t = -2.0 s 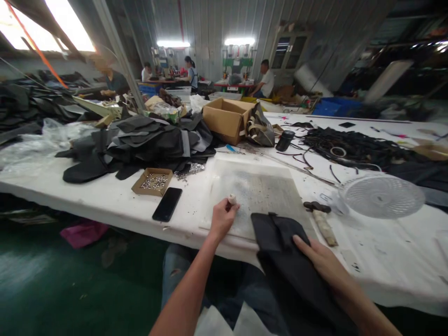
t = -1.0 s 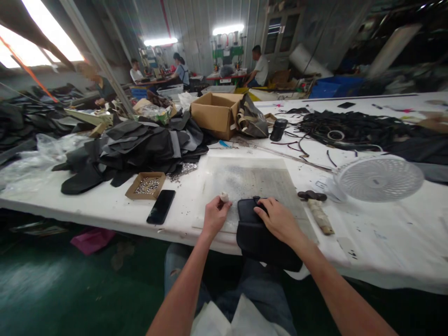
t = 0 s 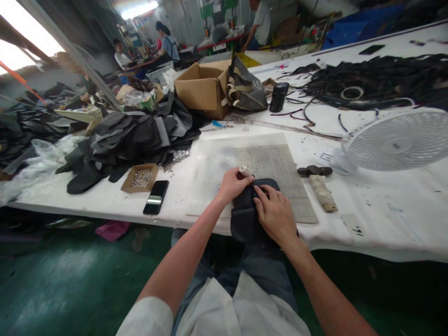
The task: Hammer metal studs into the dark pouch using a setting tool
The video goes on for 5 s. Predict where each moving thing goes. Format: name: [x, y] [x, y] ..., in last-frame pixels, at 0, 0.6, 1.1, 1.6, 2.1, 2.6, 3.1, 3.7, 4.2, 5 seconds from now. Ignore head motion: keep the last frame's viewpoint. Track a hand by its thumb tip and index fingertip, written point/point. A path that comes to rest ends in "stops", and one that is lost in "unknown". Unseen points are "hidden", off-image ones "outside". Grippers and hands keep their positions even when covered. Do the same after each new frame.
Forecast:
dark pouch: [252, 213] [254, 212] [254, 212] [264, 215] [262, 217] [263, 217] [264, 217] [265, 219] [252, 213] [253, 209]
white-wrapped setting tool: [244, 172] [244, 173] [245, 172] [251, 178] [251, 179] [252, 177] [254, 177] [252, 178] [238, 172] [231, 165]
hammer with wrapped handle: [319, 185] [319, 185] [319, 185] [319, 185] [314, 167] [268, 160] [315, 116] [317, 180] [318, 184] [318, 184]
left hand: [255, 177]/[250, 179] [257, 177]/[252, 178] [254, 177]/[251, 178] [256, 182]/[257, 180] [254, 183]/[255, 184] [255, 183]/[254, 185] [255, 183]/[253, 184] [255, 184]/[254, 183] [247, 174]/[248, 177] [243, 167]/[240, 173]
right hand: [257, 199]/[255, 187] [258, 199]/[255, 187] [258, 200]/[256, 187] [297, 185]/[306, 176] [305, 166]/[303, 166] [263, 175]/[268, 148] [288, 146]/[310, 106] [312, 182]/[316, 171] [255, 206]/[250, 196] [270, 197]/[272, 193]

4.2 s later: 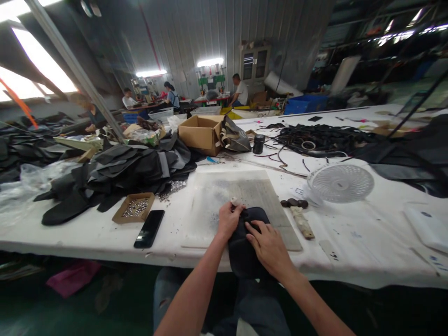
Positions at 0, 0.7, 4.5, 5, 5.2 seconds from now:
dark pouch: hidden hidden [186, 205] [214, 186] [264, 201]
right hand: [250, 235]/[245, 225] [262, 226]/[264, 222] [194, 194]/[188, 195] [223, 182]/[236, 178] [277, 181]/[295, 180]

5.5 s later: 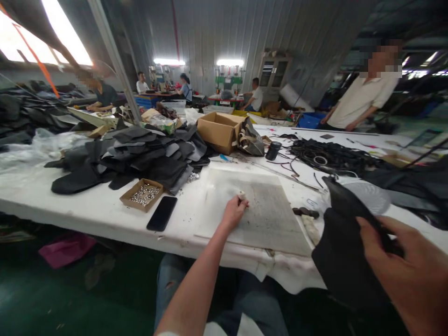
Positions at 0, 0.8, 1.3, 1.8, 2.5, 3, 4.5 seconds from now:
dark pouch: [350, 252] [268, 245] [272, 248] [278, 275] [265, 242] [259, 238] [254, 239]
left hand: [246, 202]/[246, 204] [245, 200]/[245, 203] [245, 200]/[244, 204] [246, 199]/[245, 203] [244, 197]/[244, 202] [248, 200]/[246, 202] [259, 205]/[256, 206]
right hand: [361, 225]/[375, 214] [268, 231]/[271, 221] [275, 232]/[283, 235] [287, 246]/[283, 244] [288, 218]/[288, 212] [254, 231]/[253, 217] [251, 233]/[253, 216]

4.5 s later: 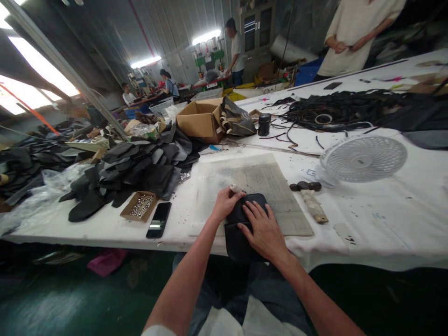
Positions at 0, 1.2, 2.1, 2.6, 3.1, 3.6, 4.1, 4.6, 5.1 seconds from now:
dark pouch: [245, 229] [246, 231] [254, 237] [254, 233] [254, 232] [255, 233] [254, 233] [248, 232] [251, 233]
white-wrapped setting tool: [233, 189] [244, 193] [241, 193] [242, 196] [242, 196] [241, 195] [241, 193] [236, 192] [227, 189]
hammer with wrapped handle: [311, 199] [311, 199] [288, 185] [247, 196] [246, 195] [245, 195] [304, 197] [306, 204] [306, 204]
left hand: [244, 193]/[243, 194] [246, 197]/[245, 199] [243, 199]/[244, 202] [245, 199]/[247, 201] [244, 199]/[246, 201] [244, 199]/[245, 201] [244, 198]/[244, 200] [242, 195]/[242, 197] [234, 188]/[236, 190]
right hand: [241, 224]/[242, 206] [243, 222]/[242, 207] [285, 184]/[287, 191] [245, 200]/[249, 186] unknown

